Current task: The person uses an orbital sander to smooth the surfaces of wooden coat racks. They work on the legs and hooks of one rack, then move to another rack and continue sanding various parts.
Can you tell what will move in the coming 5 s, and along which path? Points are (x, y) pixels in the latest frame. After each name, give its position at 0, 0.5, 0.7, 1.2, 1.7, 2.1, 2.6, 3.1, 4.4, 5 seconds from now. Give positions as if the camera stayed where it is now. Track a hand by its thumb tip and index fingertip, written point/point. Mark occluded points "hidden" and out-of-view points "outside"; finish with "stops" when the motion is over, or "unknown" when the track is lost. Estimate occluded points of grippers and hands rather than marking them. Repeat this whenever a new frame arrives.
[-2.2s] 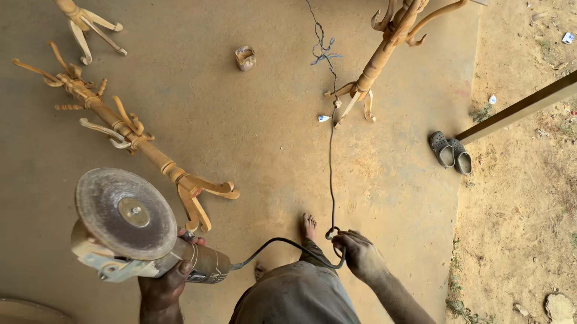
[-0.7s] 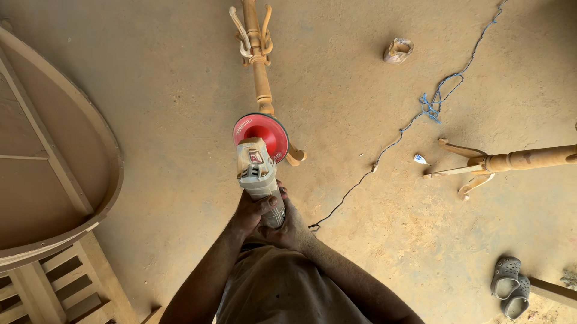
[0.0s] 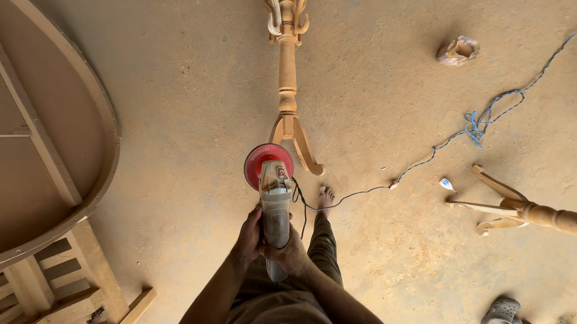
angle grinder sander with red disc: (274, 200) (289, 190) (290, 190) (281, 170) (281, 156) (281, 144) (282, 140) (280, 160) (278, 184) (266, 201)
left hand: (257, 203)/(282, 202) (280, 190)/(298, 196) (279, 189)/(296, 194) (293, 180)/(289, 181) (292, 170)/(287, 167) (292, 157)/(284, 157) (292, 153)/(286, 153) (291, 171)/(286, 171) (288, 196)/(282, 197) (277, 215)/(270, 214)
right hand: (263, 251)/(265, 228) (285, 223)/(280, 214) (287, 221)/(283, 212) (278, 198)/(274, 191) (277, 175)/(277, 168) (276, 161)/(276, 156) (276, 159)/(275, 154) (273, 174)/(273, 170) (272, 195)/(272, 189) (260, 213)/(259, 207)

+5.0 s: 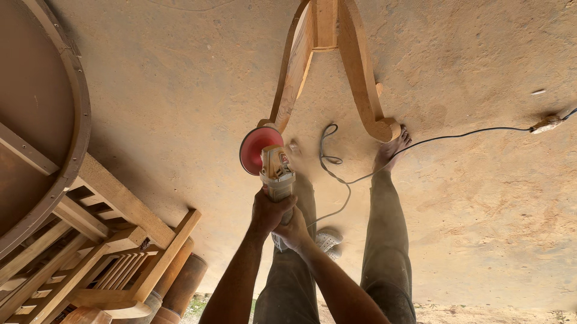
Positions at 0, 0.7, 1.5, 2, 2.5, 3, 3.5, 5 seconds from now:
angle grinder sander with red disc: (277, 177) (292, 155) (275, 177) (276, 179) (302, 134) (282, 179) (286, 171) (348, 67)
left hand: (296, 196)/(288, 186) (313, 175)/(305, 168) (296, 196)/(289, 186) (298, 197)/(290, 186) (321, 155)/(314, 147) (300, 200)/(292, 190) (300, 203)/(305, 182) (374, 91)/(375, 96)
right hand: (256, 217)/(263, 194) (269, 199)/(275, 179) (256, 220)/(264, 193) (257, 223)/(264, 195) (280, 181)/(281, 164) (261, 221)/(264, 201) (278, 228)/(293, 193) (333, 139)/(365, 113)

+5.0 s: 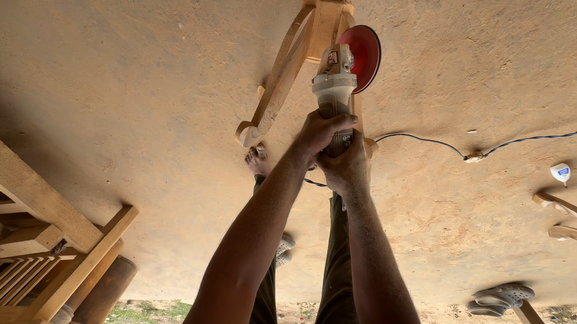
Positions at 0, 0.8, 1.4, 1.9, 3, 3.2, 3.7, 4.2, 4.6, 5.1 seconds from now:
angle grinder sander with red disc: (336, 86) (335, 97) (329, 133) (336, 164) (344, 184) (351, 189) (331, 172) (333, 114) (335, 159) (334, 113)
left hand: (360, 116)/(357, 118) (358, 127)/(355, 128) (353, 156)/(351, 154) (358, 192)/(354, 187) (364, 217)/(353, 204) (372, 221)/(357, 201) (353, 200)/(345, 192) (358, 140)/(351, 135) (358, 186)/(352, 182) (359, 141)/(353, 139)
right hand: (312, 153)/(343, 132) (314, 164)/(342, 144) (313, 191)/(338, 170) (322, 221)/(343, 204) (331, 243)/(351, 223) (336, 246)/(355, 224) (320, 230)/(340, 208) (314, 178)/(338, 154) (321, 218)/(343, 198) (315, 180)/(339, 155)

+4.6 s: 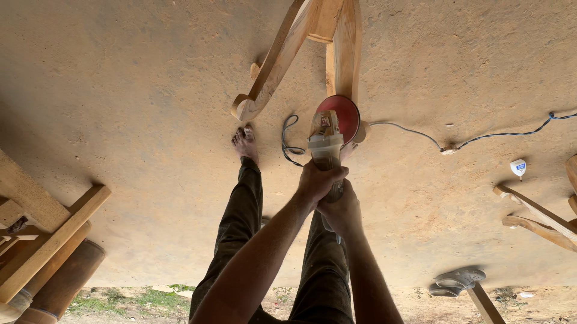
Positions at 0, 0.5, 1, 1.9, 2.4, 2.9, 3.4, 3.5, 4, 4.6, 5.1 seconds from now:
angle grinder sander with red disc: (327, 142) (330, 96) (329, 157) (333, 102) (333, 103) (328, 126) (336, 105) (333, 120) (339, 164) (320, 174) (305, 161)
left hand: (348, 169)/(341, 165) (353, 125)/(346, 123) (350, 180)/(341, 174) (356, 132)/(346, 126) (355, 132)/(345, 129) (348, 155)/(341, 150) (358, 136)/(349, 131) (354, 150)/(346, 145) (358, 193)/(345, 178) (340, 201)/(332, 189) (327, 181)/(322, 177)
right hand: (310, 199)/(331, 181) (308, 161)/(331, 139) (315, 211)/(333, 192) (312, 165)/(333, 143) (309, 166)/(331, 144) (307, 185)/(329, 164) (313, 168)/(336, 147) (314, 182)/(335, 162) (321, 220)/(341, 201) (306, 225)/(326, 200) (306, 213)/(321, 185)

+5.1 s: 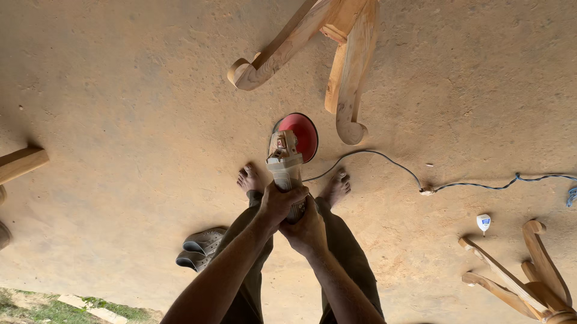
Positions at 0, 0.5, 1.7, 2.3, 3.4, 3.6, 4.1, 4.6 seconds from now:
angle grinder sander with red disc: (287, 163) (279, 123) (289, 95) (295, 74) (296, 67) (291, 70) (278, 81) (265, 92)
left hand: (306, 188)/(300, 184) (296, 148)/(291, 142) (299, 125)/(293, 114) (298, 103)/(282, 78) (300, 96)/(282, 69) (294, 98)/(276, 74) (279, 108)/(265, 87) (265, 116)/(252, 96)
right hand: (275, 218)/(298, 193) (268, 176)/(287, 159) (263, 147)/(274, 130) (258, 123)/(268, 98) (256, 110)/(263, 91) (252, 113)/(259, 94) (241, 118)/(248, 98) (229, 123)/(237, 104)

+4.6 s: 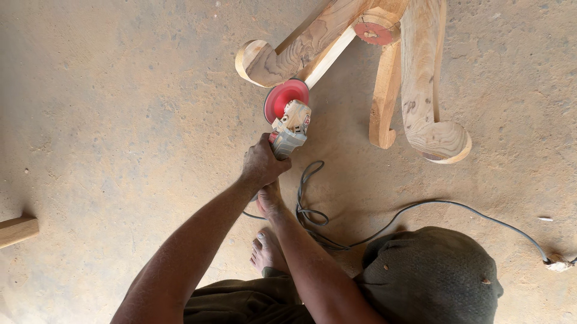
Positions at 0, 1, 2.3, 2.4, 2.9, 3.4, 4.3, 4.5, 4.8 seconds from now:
angle grinder sander with red disc: (289, 129) (291, 126) (342, 107) (344, 103) (357, 94) (361, 104) (364, 148) (364, 156) (362, 168)
left hand: (290, 160)/(274, 138) (287, 159)/(273, 136) (352, 129)/(354, 134) (357, 126)/(359, 131) (369, 114)/(372, 122) (373, 126)/(376, 132) (377, 173)/(379, 176) (378, 182)/(380, 185) (373, 193)/(374, 195)
right hand: (242, 165)/(255, 146) (237, 166)/(241, 149) (307, 170)/(338, 149) (311, 168)/(341, 147) (325, 161)/(354, 137) (334, 172)/(356, 154) (348, 215)/(367, 195) (349, 224)/(368, 205) (339, 231)/(361, 210)

